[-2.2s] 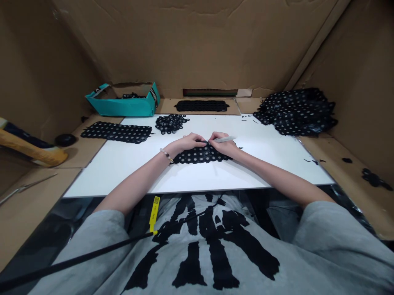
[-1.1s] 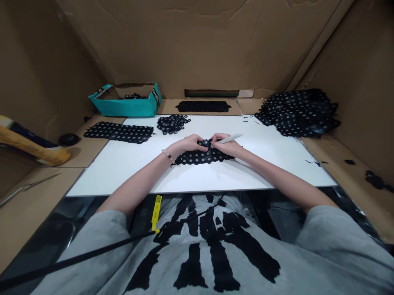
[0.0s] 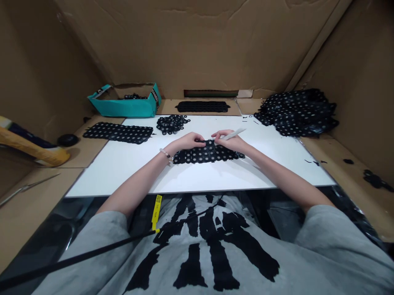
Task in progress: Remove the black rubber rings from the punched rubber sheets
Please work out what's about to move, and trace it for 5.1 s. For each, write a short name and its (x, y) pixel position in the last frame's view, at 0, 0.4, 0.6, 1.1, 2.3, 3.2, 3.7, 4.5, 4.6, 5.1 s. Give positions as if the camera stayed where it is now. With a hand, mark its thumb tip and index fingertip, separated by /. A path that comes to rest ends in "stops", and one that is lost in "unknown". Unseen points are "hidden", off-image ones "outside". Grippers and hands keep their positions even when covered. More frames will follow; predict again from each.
white pen-shaped tool: (232, 134) (229, 137) (229, 137) (223, 142) (225, 140) (233, 135) (227, 139) (224, 140) (225, 139) (227, 138)

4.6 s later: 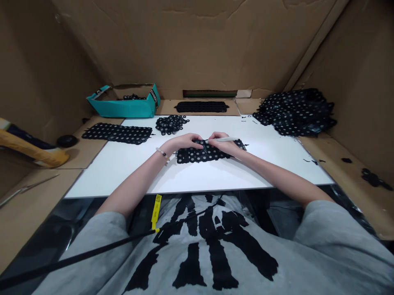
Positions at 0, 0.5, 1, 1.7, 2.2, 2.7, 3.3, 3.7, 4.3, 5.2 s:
black punched rubber sheet: (211, 152) (211, 152) (209, 151) (215, 149) (216, 149) (215, 150) (216, 150) (214, 150) (220, 149) (220, 149)
white pen-shaped tool: (224, 139) (226, 138) (221, 142) (229, 135) (225, 136) (222, 142) (226, 138) (223, 141) (230, 132) (226, 136)

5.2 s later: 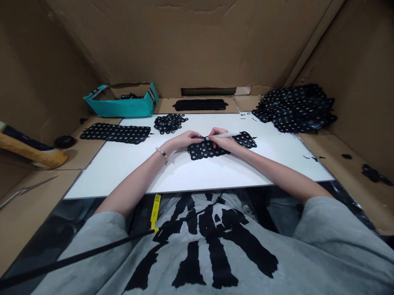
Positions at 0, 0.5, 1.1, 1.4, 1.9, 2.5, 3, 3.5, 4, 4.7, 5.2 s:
white pen-shaped tool: (225, 134) (225, 134) (226, 133) (226, 136) (229, 132) (225, 135) (222, 137) (223, 136) (221, 138) (215, 132) (215, 133)
left hand: (205, 143)/(203, 143) (205, 148)/(196, 147) (206, 148)/(198, 146) (205, 148)/(198, 146) (204, 142)/(200, 142) (203, 142)/(200, 143) (203, 143)/(201, 144) (202, 147)/(201, 141) (203, 146)/(204, 140) (195, 142)/(194, 141) (197, 141)/(193, 143)
right hand: (210, 138)/(211, 139) (211, 141)/(211, 143) (211, 141)/(212, 142) (210, 141)/(211, 143) (213, 141)/(215, 142) (207, 138)/(210, 139) (207, 138)/(208, 140) (209, 141)/(210, 143) (207, 141)/(208, 143) (201, 135)/(203, 136) (201, 136)/(203, 139)

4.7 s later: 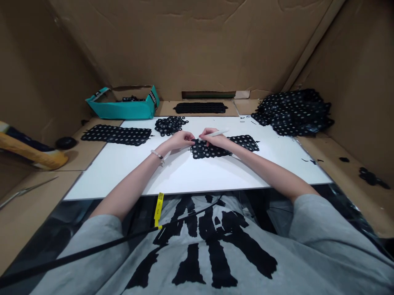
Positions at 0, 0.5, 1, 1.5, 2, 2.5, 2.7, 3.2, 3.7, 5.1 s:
black punched rubber sheet: (224, 147) (224, 146) (225, 146) (225, 146) (225, 146) (225, 146) (225, 146) (225, 145) (226, 145) (203, 138)
white pen-shaped tool: (215, 134) (215, 135) (213, 139) (214, 139) (218, 137) (217, 138) (216, 139) (218, 138) (215, 141) (230, 125)
left hand: (195, 143)/(194, 143) (197, 143)/(193, 145) (197, 145)/(191, 146) (197, 145)/(191, 146) (196, 149)/(188, 148) (196, 149)/(189, 148) (196, 148)/(189, 148) (197, 147)/(188, 147) (197, 146)/(190, 147) (209, 146)/(207, 140)
right hand: (201, 137)/(203, 138) (201, 138)/(203, 140) (200, 139)/(201, 142) (200, 139)/(201, 142) (203, 140)/(204, 141) (202, 142)/(204, 144) (202, 143)/(203, 144) (203, 141)/(204, 143) (201, 141)/(202, 143) (211, 124)/(215, 127)

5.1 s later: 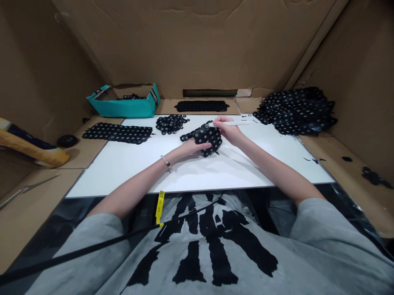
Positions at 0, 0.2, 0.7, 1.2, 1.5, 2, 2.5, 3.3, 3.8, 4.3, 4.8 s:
black punched rubber sheet: (204, 137) (203, 135) (197, 130) (198, 127) (198, 129) (195, 128) (194, 129) (191, 129) (191, 128) (192, 129) (198, 131)
white pen-shaped tool: (231, 124) (233, 123) (230, 125) (230, 125) (229, 126) (230, 126) (224, 133) (226, 130) (224, 130) (226, 129) (227, 128)
left hand: (210, 145)/(208, 139) (205, 133)/(203, 130) (205, 135)/(200, 134) (205, 136)/(199, 137) (206, 135)/(201, 136) (204, 133)/(197, 135) (204, 135)/(198, 136) (203, 133)/(197, 138) (203, 133)/(196, 139) (202, 129)/(197, 135) (203, 130)/(202, 134)
right hand: (212, 123)/(217, 126) (213, 123)/(216, 125) (208, 127)/(214, 129) (210, 126)/(214, 128) (208, 128)/(213, 129) (209, 127)/(215, 129) (208, 132)/(210, 135) (206, 132)/(211, 133) (206, 131)/(211, 132) (208, 129)/(212, 131) (209, 127)/(213, 130)

